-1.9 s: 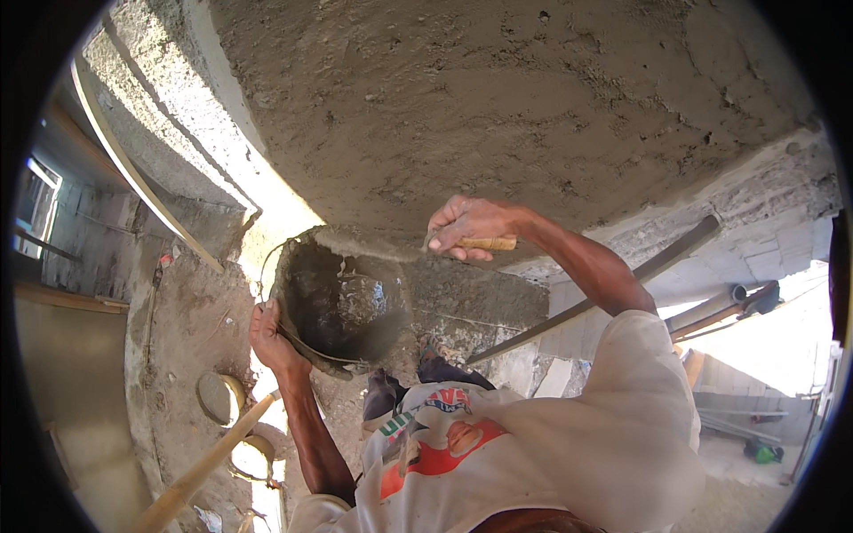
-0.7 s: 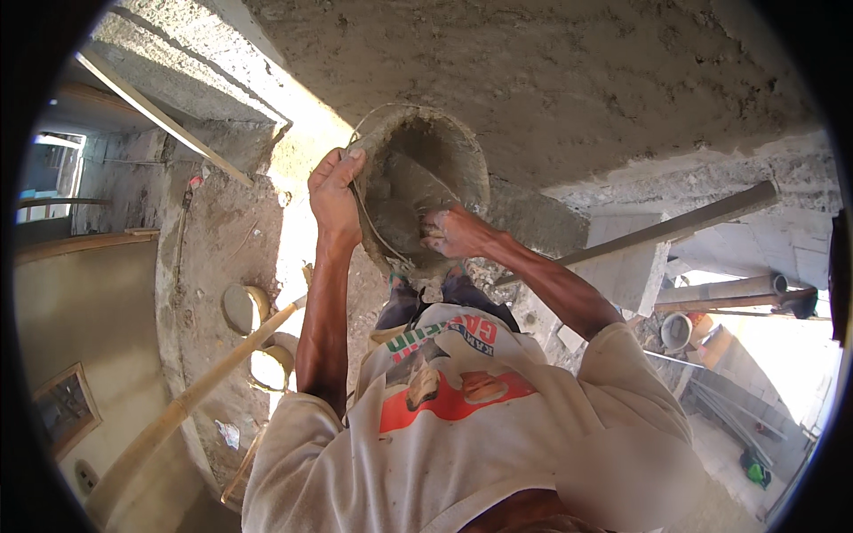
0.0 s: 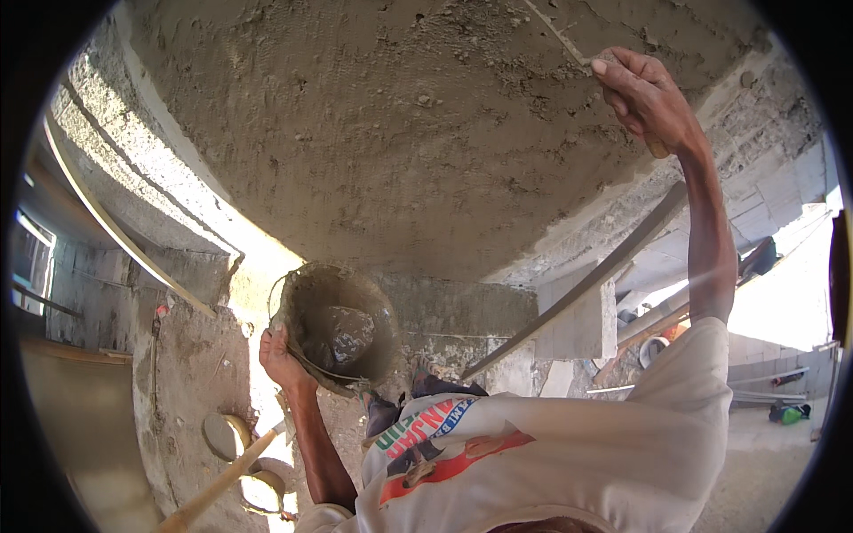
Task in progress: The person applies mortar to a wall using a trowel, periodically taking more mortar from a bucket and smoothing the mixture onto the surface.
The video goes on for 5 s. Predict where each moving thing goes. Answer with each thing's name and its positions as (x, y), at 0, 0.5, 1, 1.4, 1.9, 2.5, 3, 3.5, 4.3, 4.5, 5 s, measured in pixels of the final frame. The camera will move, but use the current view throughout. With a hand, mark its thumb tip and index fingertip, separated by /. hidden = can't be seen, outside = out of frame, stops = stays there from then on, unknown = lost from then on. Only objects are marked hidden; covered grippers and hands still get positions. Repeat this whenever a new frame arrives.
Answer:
mortar-caked bucket with wire handle: (339, 328) (378, 308) (327, 327) (294, 338) (358, 323) (404, 291) (377, 296) (387, 307) (354, 319) (355, 326) (363, 316)
steel trowel with wooden handle: (576, 53) (394, 301) (354, 344) (407, 36) (411, 280) (403, 322) (433, 303) (506, 189) (392, 309) (382, 322) (354, 331)
left hand: (281, 326)/(284, 323) (326, 286)/(317, 306) (255, 323)/(258, 336) (237, 351)/(239, 344) (301, 304)/(307, 302) (359, 257)/(362, 268) (299, 308)/(306, 305) (324, 301)/(330, 301) (319, 267)/(323, 274) (324, 270)/(326, 278) (334, 260)/(328, 271)
right hand: (593, 69)/(602, 91) (422, 323)/(418, 310) (378, 347)/(379, 334) (472, 63)/(487, 83) (440, 302)/(438, 283) (426, 329)/(427, 320) (471, 296)/(467, 290) (536, 228)/(536, 218) (388, 340)/(396, 330) (383, 352)/(389, 343) (365, 354)/(369, 340)

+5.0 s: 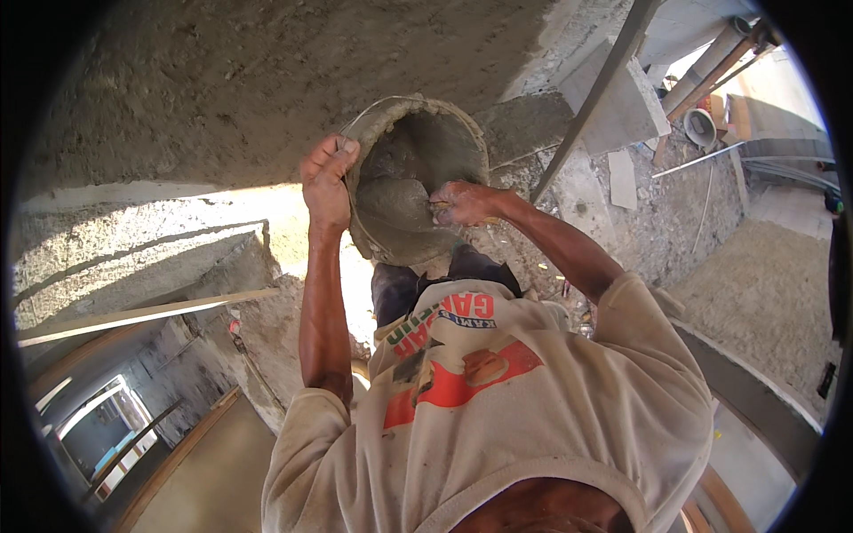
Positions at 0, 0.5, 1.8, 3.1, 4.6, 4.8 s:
mortar-caked bucket with wire handle: (416, 180) (358, 176) (304, 196) (340, 170) (335, 163) (345, 171)
steel trowel with wooden handle: (413, 205) (367, 206) (344, 177) (417, 119) (360, 163) (369, 184)
left hand: (349, 143)/(350, 158) (289, 173)/(298, 164) (242, 185)/(254, 187) (270, 162)/(292, 148) (293, 129)/(291, 143) (302, 128)/(296, 143)
right hand: (438, 221)/(432, 206) (385, 240)/(384, 237) (366, 199)/(369, 190) (424, 171)/(411, 156) (381, 200)/(387, 192) (400, 202)/(400, 200)

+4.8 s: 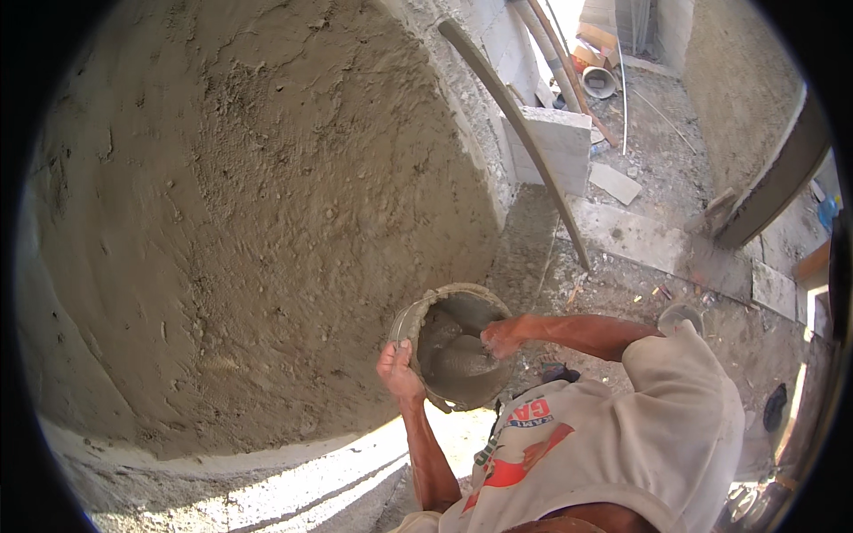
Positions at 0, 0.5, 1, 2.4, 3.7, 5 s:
mortar-caked bucket with wire handle: (457, 346) (475, 337) (453, 323) (446, 370) (453, 352) (448, 393)
steel trowel with wooden handle: (476, 354) (489, 350) (474, 311) (465, 343) (471, 377) (477, 368)
left hand: (408, 340)/(412, 352) (418, 332)/(424, 335) (398, 352)/(405, 339) (396, 371)/(407, 380) (393, 378)/(398, 370) (398, 412)/(405, 406)
right hand: (506, 348)/(505, 348) (510, 354)/(507, 349) (503, 319)/(496, 323) (490, 352)/(497, 350) (499, 387)/(495, 389) (503, 381)/(497, 374)

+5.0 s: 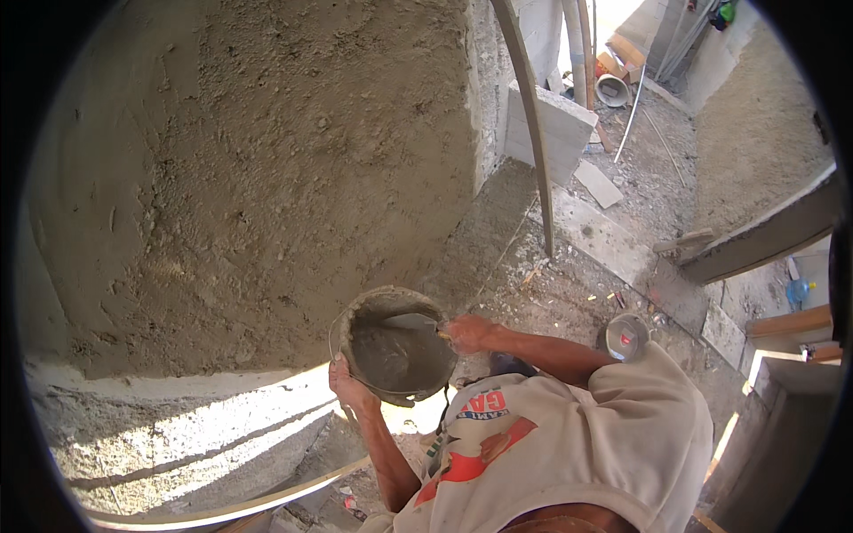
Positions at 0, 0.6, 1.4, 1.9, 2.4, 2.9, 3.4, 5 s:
mortar-caked bucket with wire handle: (396, 345) (399, 328) (432, 290) (397, 321) (397, 413) (436, 411) (454, 368) (446, 321)
steel trowel with wooden handle: (426, 325) (421, 299) (429, 320) (515, 166) (376, 102) (530, 295) (523, 277) (488, 238)
left hand: (341, 357)/(349, 352) (343, 314)/(350, 327) (363, 282)/(371, 279) (351, 345)/(360, 330) (369, 443)/(372, 434) (413, 453)/(415, 443) (433, 395)/(437, 393) (419, 327)/(426, 330)
right hand: (451, 344)/(446, 336) (437, 324)/(437, 309) (452, 342)/(451, 339) (517, 210)/(506, 194) (403, 148)/(400, 136) (539, 312)/(544, 314) (529, 287)/(535, 287) (489, 241)/(488, 240)

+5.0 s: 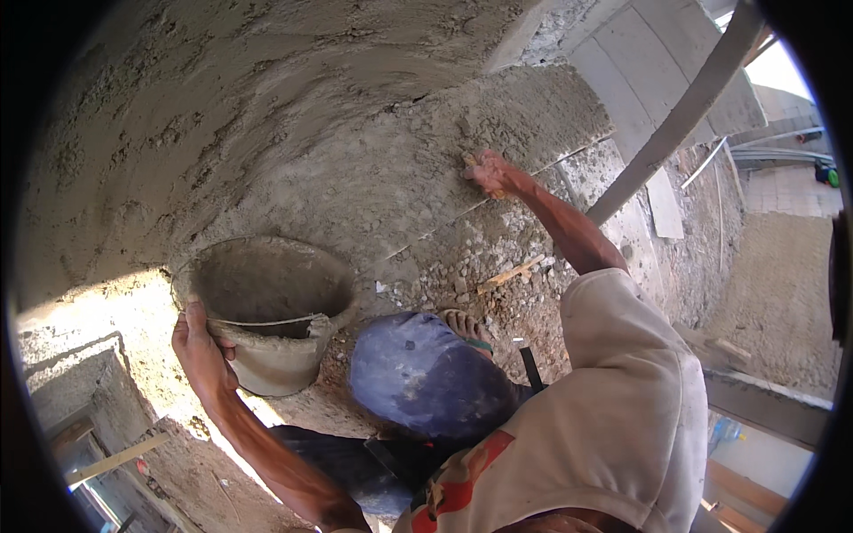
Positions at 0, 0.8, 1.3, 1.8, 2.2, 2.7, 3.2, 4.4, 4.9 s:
mortar-caked bucket with wire handle: (269, 306) (269, 317) (262, 325) (271, 321) (269, 318) (271, 319) (273, 312) (273, 319) (270, 313)
steel trowel with wooden handle: (472, 157) (496, 192) (288, 305) (456, 177) (319, 259) (534, 120) (416, 186) (293, 295) (389, 176)
left hand: (190, 298)/(206, 313) (191, 291)/(211, 307) (182, 294)/(201, 316) (191, 277)/(210, 297) (187, 289)/(205, 304) (189, 290)/(205, 292) (189, 278)/(207, 285) (184, 274)/(204, 296) (189, 266)/(208, 279)
right hand: (471, 164)/(468, 162) (492, 235)/(495, 232) (335, 314)/(315, 295) (464, 184)/(463, 177) (360, 257)/(361, 247) (522, 158)/(527, 158) (420, 202)/(427, 198) (333, 295)/(331, 285) (395, 185)/(396, 180)

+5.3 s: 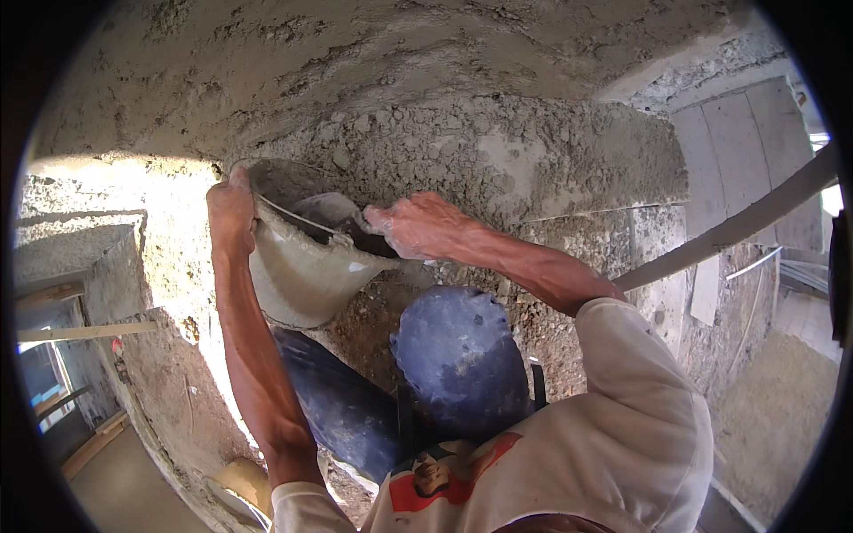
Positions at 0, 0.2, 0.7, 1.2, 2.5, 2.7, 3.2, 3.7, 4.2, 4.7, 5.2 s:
steel trowel with wooden handle: (346, 216) (512, 183) (385, 207) (496, 196) (333, 222) (463, 164) (556, 177) (675, 194) (632, 144) (572, 162) (570, 192)
left hand: (240, 165)/(251, 193) (249, 179)/(260, 206) (249, 173)/(265, 201) (251, 171)/(265, 204) (238, 172)/(248, 200) (240, 176)/(257, 199) (239, 170)/(253, 191) (238, 173)/(255, 196) (223, 188)/(234, 208) (229, 178)/(243, 201) (240, 174)/(258, 195)
right hand: (403, 224)/(396, 218) (516, 222)/(525, 216) (422, 240)/(420, 230) (487, 223)/(489, 218) (370, 236)/(374, 224) (477, 208)/(467, 188) (559, 199)/(554, 188) (638, 197)/(646, 195) (624, 175)/(626, 178) (583, 185)/(584, 182) (581, 204)/(580, 197)

